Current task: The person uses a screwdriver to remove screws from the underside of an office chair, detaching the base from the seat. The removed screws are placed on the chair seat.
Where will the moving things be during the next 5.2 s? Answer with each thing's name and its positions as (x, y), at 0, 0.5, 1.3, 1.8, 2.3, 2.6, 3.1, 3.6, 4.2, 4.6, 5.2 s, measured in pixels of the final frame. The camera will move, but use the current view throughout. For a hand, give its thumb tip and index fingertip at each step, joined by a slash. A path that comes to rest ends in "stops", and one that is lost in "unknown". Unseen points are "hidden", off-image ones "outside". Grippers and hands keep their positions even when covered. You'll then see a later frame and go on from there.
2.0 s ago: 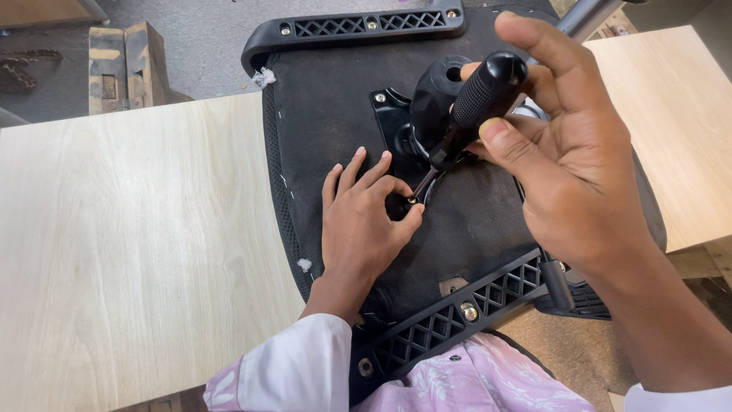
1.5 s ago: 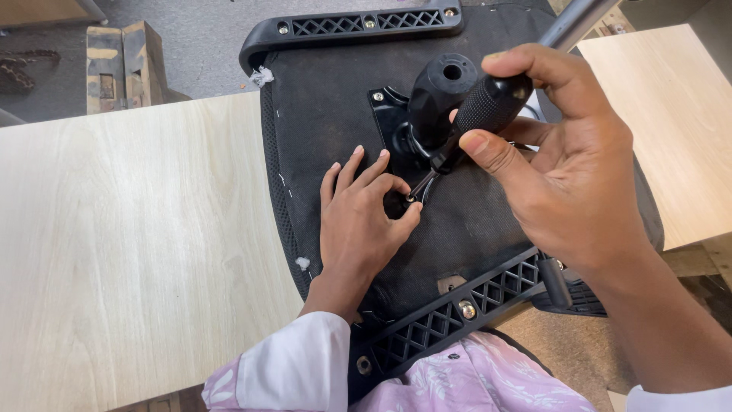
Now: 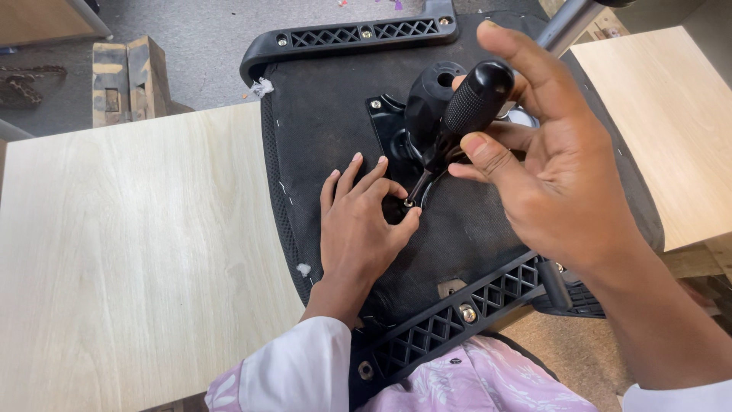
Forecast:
black-handled screwdriver: (463, 120) (469, 132) (462, 128) (451, 127) (450, 127) (450, 123) (464, 119) (461, 122) (469, 123) (465, 126) (461, 129)
left hand: (413, 211)/(401, 199) (415, 213)/(398, 172) (412, 209)/(407, 179) stops
right hand: (471, 148)/(490, 47) (446, 144)/(487, 73) (455, 141)/(475, 70) (435, 146)/(461, 74) (438, 142)/(465, 78) (459, 135)/(481, 79) (477, 129)/(499, 60) (465, 130)/(478, 73) (480, 127)/(489, 73) (468, 133)/(480, 76) (449, 136)/(468, 78)

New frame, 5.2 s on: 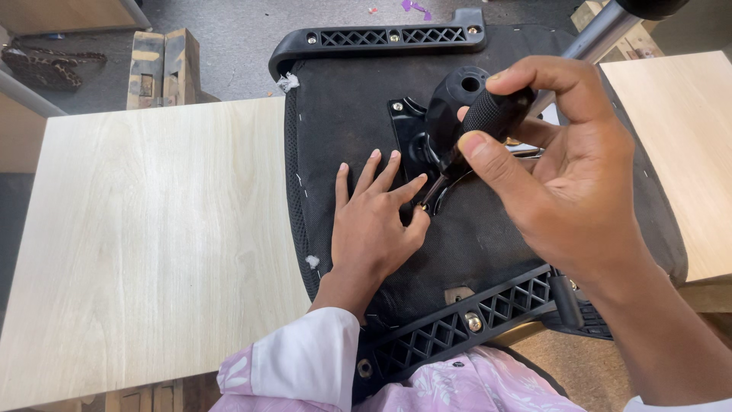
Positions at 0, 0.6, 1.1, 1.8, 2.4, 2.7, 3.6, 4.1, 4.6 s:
right hand: (469, 136)/(492, 79) (464, 139)/(483, 76) (498, 136)/(508, 69) (498, 134)/(512, 71) (488, 134)/(494, 69) (478, 136)/(523, 88) (481, 142)/(511, 84) (476, 145)/(499, 78) (485, 139)/(505, 63)

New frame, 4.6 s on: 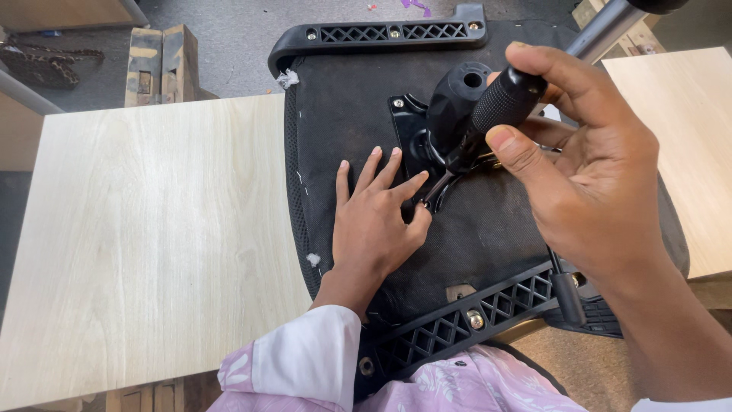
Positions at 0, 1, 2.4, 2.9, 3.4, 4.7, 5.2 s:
black-handled screwdriver: (488, 120) (498, 113) (489, 120) (483, 116) (508, 119) (485, 128) (455, 134)
left hand: (421, 208)/(425, 176) (427, 209)/(421, 201) (428, 210)/(420, 205) (425, 209)/(419, 203) (426, 210)/(420, 203) (439, 219)/(418, 208) (439, 218)/(418, 206)
right hand: (493, 136)/(514, 57) (512, 125)/(536, 59) (471, 139)/(504, 73) (481, 139)/(502, 65) (493, 131)/(538, 85) (466, 144)/(494, 82) (470, 155)/(459, 96)

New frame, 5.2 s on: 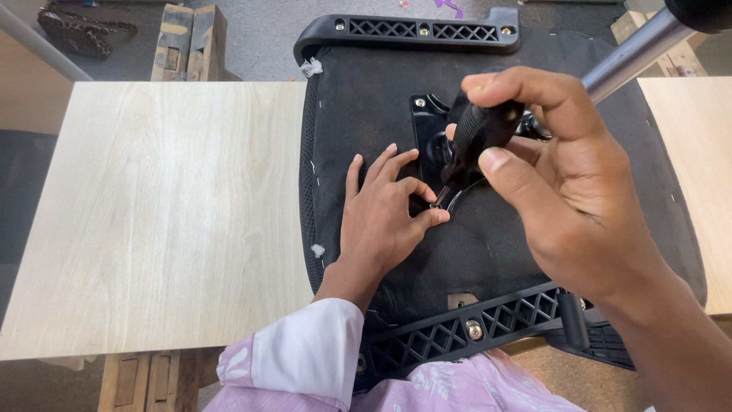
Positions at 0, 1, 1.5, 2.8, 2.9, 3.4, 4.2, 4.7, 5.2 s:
black-handled screwdriver: (477, 136) (527, 132) (524, 125) (531, 130) (533, 130) (516, 126) (516, 123) stops
left hand: (450, 221)/(430, 206) (452, 221)/(432, 175) (437, 213)/(436, 179) (440, 212)/(428, 205) (442, 212)/(429, 205) (441, 213)/(427, 206) (442, 211)/(427, 206) (442, 213)/(432, 177) (441, 213)/(432, 177)
right hand: (490, 159)/(485, 97) (510, 148)/(547, 86) (535, 152)/(569, 67) (515, 147)/(553, 87) (511, 142)/(553, 85) (524, 142)/(542, 79) (512, 142)/(539, 82) (533, 132)/(554, 60) (515, 143)/(551, 61)

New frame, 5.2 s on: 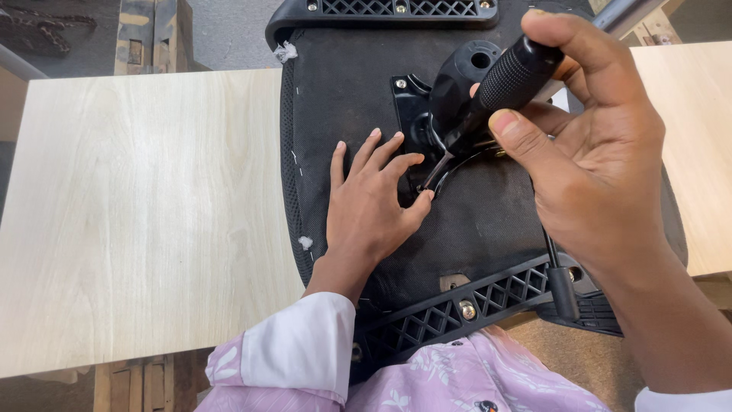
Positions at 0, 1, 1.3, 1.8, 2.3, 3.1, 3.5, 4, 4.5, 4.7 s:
black-handled screwdriver: (498, 94) (489, 104) (511, 118) (491, 114) (502, 118) (488, 114) (486, 111) (479, 107) (483, 114) (482, 116)
left hand: (428, 197)/(417, 161) (435, 201)/(421, 160) (431, 195)/(423, 159) (423, 198)/(418, 190) (427, 197)/(418, 189) (422, 202)/(417, 174) (424, 205)/(416, 166) stops
right hand: (500, 120)/(532, 30) (500, 127)/(522, 40) (494, 138)/(548, 68) (490, 137)/(511, 58) (502, 140)/(516, 63) (497, 141)/(507, 56) (477, 128)/(498, 55) (486, 126)/(503, 48) (475, 143)/(501, 69) (480, 135)/(501, 67)

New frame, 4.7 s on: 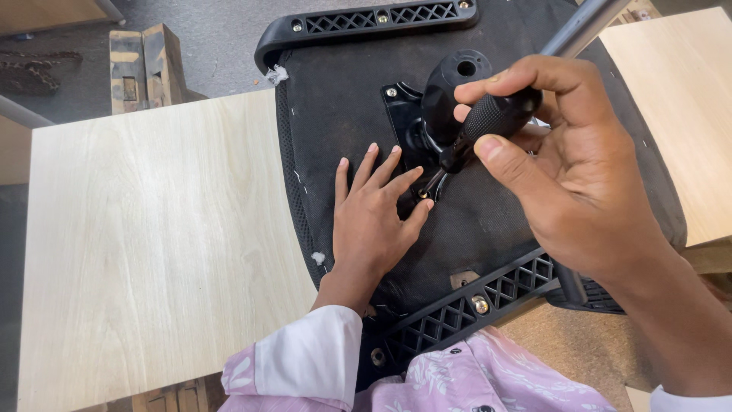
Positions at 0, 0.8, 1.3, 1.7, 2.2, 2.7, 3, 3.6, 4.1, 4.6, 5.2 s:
black-handled screwdriver: (484, 127) (492, 120) (467, 122) (477, 119) (484, 116) (483, 119) (483, 110) (471, 120) (474, 127) (481, 115) (473, 114)
left hand: (429, 205)/(418, 171) (429, 204)/(419, 171) (423, 199)/(420, 194) (424, 199)/(417, 193) (425, 199)/(421, 190) (424, 200)/(420, 192) (423, 199)/(418, 192) (422, 201)/(418, 192) (423, 200)/(415, 194) (422, 201)/(419, 192) (422, 202)/(414, 198)
right hand: (483, 144)/(498, 80) (477, 144)/(493, 71) (476, 148)/(475, 82) (473, 144)/(480, 74) (474, 137)/(488, 70) (477, 147)/(492, 82) (484, 135)/(490, 65) (463, 145)/(471, 84) (461, 152)/(483, 105) (478, 131)/(480, 72) (472, 132)/(470, 69)

